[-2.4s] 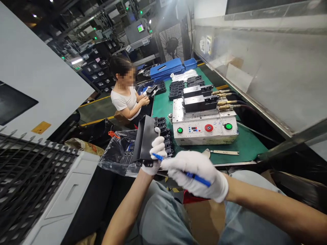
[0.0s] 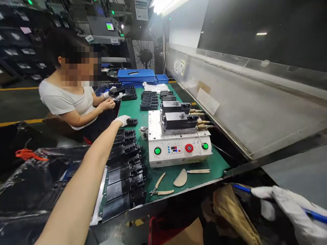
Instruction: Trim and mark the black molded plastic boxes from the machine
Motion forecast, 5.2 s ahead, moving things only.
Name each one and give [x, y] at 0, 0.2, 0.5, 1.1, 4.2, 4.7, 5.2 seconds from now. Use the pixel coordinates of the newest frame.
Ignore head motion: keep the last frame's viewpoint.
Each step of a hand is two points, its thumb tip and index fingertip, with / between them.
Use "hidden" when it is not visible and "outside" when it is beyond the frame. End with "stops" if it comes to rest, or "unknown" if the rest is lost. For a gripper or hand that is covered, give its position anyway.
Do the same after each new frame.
blue pen-shaped trimming tool: hidden [242, 212] [188, 192] [187, 202] [148, 165] [149, 166] [171, 167]
black molded plastic box: [124, 203] [124, 203] [128, 199] [130, 207] hidden [83, 230] [122, 225]
left hand: [137, 113]/[136, 114] [130, 124]/[130, 124] [126, 220]/[127, 195] [129, 213]/[122, 203] unknown

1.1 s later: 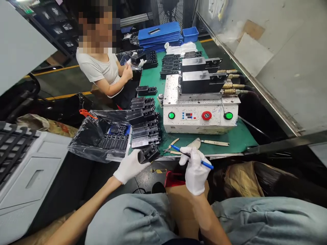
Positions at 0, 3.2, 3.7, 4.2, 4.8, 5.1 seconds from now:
blue pen-shaped trimming tool: [192, 157] [155, 116] [153, 112] [174, 115] [174, 118] [156, 117]
black molded plastic box: [148, 154] hidden [117, 157] [137, 158] [137, 160] [139, 163]
right hand: [193, 148]/[181, 150] [147, 107]/[143, 119] [140, 104]/[137, 116] [160, 108]/[156, 122] [158, 114]/[157, 124] [144, 114]/[144, 123]

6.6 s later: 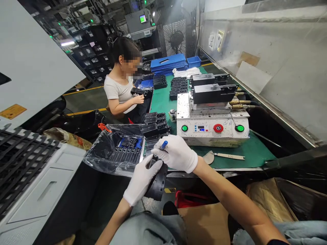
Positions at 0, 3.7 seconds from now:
black molded plastic box: [156, 177] [159, 108]
black molded plastic box: [214, 94] [222, 89]
right hand: [149, 152]/[157, 151] [213, 98]/[211, 88]

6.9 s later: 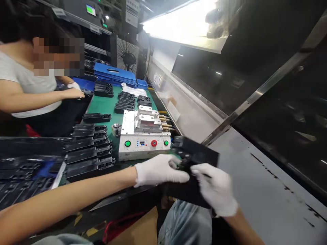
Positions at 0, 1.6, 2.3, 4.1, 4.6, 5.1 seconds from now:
black molded plastic box: [190, 182] hidden [150, 116] [148, 122] stops
black molded plastic box: [198, 154] hidden hidden [146, 112] stops
right hand: [188, 171]/[184, 173] [213, 194]/[207, 192] [153, 121]/[149, 107] unknown

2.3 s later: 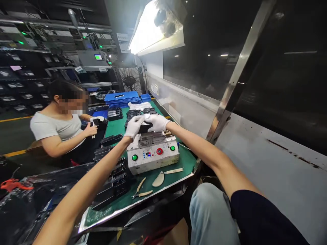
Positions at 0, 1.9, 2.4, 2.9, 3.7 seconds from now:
left hand: [144, 118]/[143, 118] [149, 107]/[146, 107] [137, 154]/[129, 160] [143, 160]/[134, 167] [159, 198]/[150, 206]

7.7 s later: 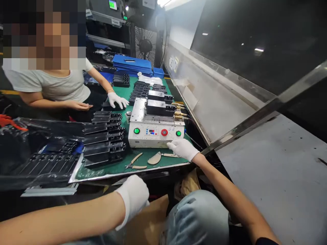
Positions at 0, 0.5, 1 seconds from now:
cream-handled cutting pliers: [135, 163] [135, 167] [176, 104]
left hand: [146, 207]/[141, 211] [141, 240]/[142, 240] [154, 228]/[158, 224]
right hand: [168, 144]/[174, 152] [136, 172]/[132, 163] [169, 104]/[171, 104]

